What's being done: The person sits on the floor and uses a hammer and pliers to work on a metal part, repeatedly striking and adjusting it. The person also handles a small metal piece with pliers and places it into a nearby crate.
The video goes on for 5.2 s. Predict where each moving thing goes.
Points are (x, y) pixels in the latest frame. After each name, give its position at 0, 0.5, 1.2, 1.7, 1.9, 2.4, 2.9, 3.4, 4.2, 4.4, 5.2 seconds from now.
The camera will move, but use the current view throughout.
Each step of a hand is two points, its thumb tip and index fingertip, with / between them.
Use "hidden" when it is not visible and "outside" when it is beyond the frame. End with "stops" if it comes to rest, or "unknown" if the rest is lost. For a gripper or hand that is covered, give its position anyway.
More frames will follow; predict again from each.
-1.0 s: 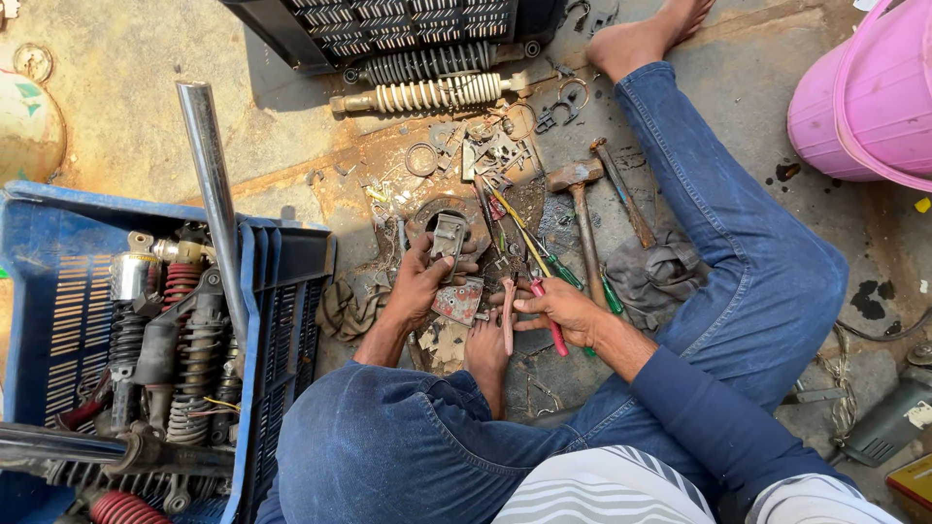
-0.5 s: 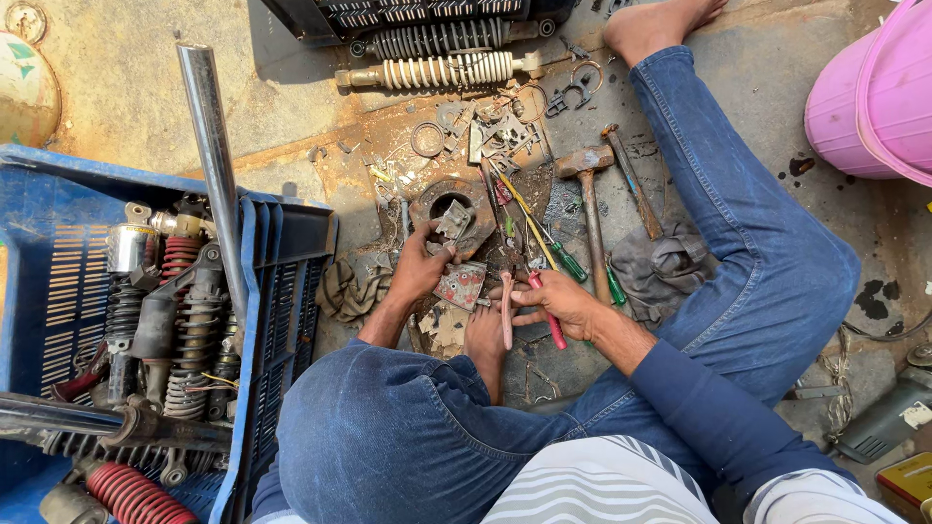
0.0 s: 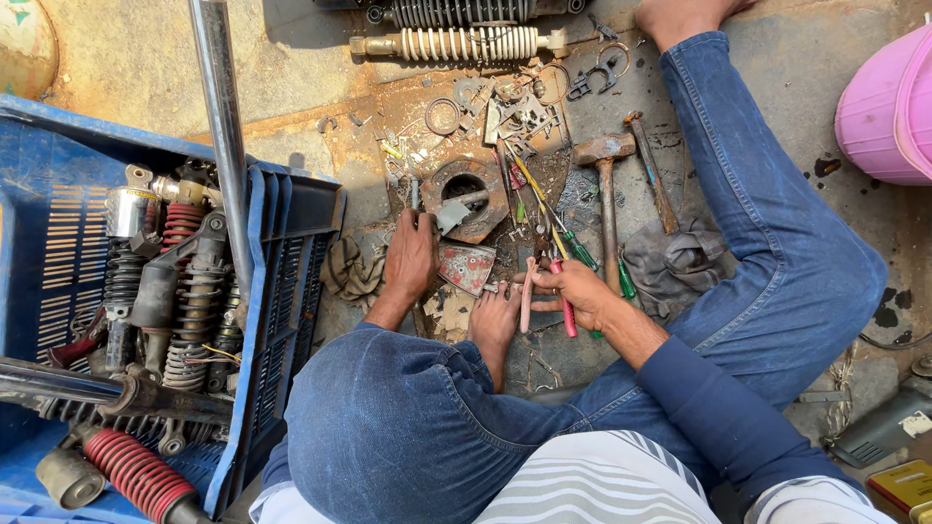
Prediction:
pink and red handled pliers: (545, 277) (557, 271) (633, 222) (631, 224) (627, 235) stops
grey metal latch piece: (450, 217) (436, 209) (427, 213) (427, 213) (427, 213) (427, 213) (427, 213) (427, 213) (429, 212) (427, 212) (437, 212)
worn red and grey metal plate: (466, 266) (466, 266) (467, 269) (457, 261) (451, 265) (420, 301) stops
rusty steel chisel: (651, 172) (651, 172) (651, 172) (651, 172) (649, 169) (657, 161) (432, 204) (378, 204) (392, 208) (391, 208) (402, 215)
left hand: (429, 238)/(427, 222) (425, 224)/(407, 209) (464, 293)/(464, 253) (475, 286)/(495, 263) (474, 285)/(488, 262) (500, 287)/(489, 270) (444, 216)/(439, 188) (393, 205)/(383, 197) (403, 210)/(395, 201) (402, 209)/(393, 202) (422, 208)/(416, 205)
right hand: (535, 273)/(524, 269) (548, 267)/(541, 267) (622, 239)/(657, 221) (620, 250)/(657, 227) (642, 219)/(667, 205) (654, 179)/(672, 176) (476, 242)/(482, 219) (579, 235)/(587, 216) (461, 247)/(459, 201) (455, 251)/(454, 202) (596, 223)/(626, 207)

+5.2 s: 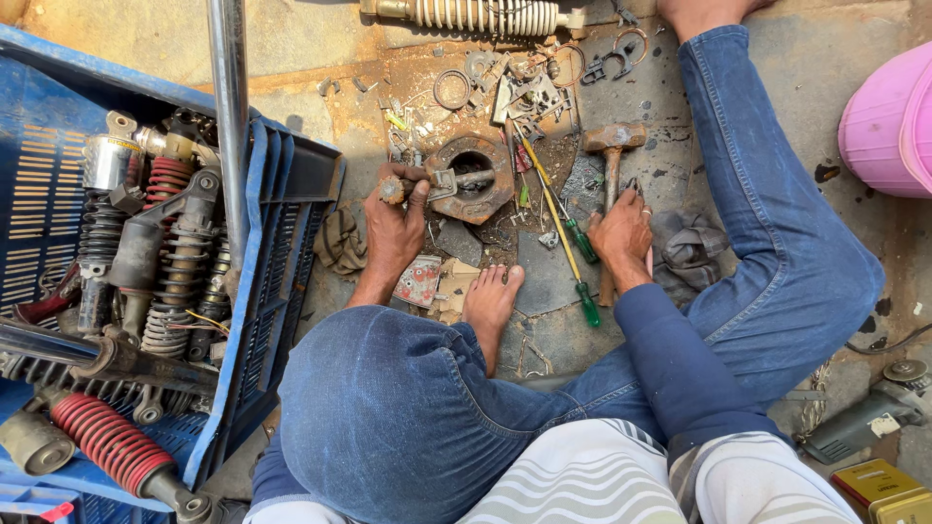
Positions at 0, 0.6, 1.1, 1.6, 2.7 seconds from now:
rusty steel chisel: (405, 188) (419, 182) (444, 168) (443, 159) (407, 167)
rusty hammer with wooden handle: (612, 189) (591, 196) (584, 209) (592, 234) (567, 260)
left hand: (426, 182)/(419, 178) (438, 181)/(431, 176) (437, 179)/(435, 156) (434, 179)/(427, 149) (432, 172)/(426, 167)
right hand: (597, 213)/(628, 198) (582, 216)/(586, 213) (566, 260)/(619, 253) (583, 297)/(615, 258) (558, 268)/(560, 239)

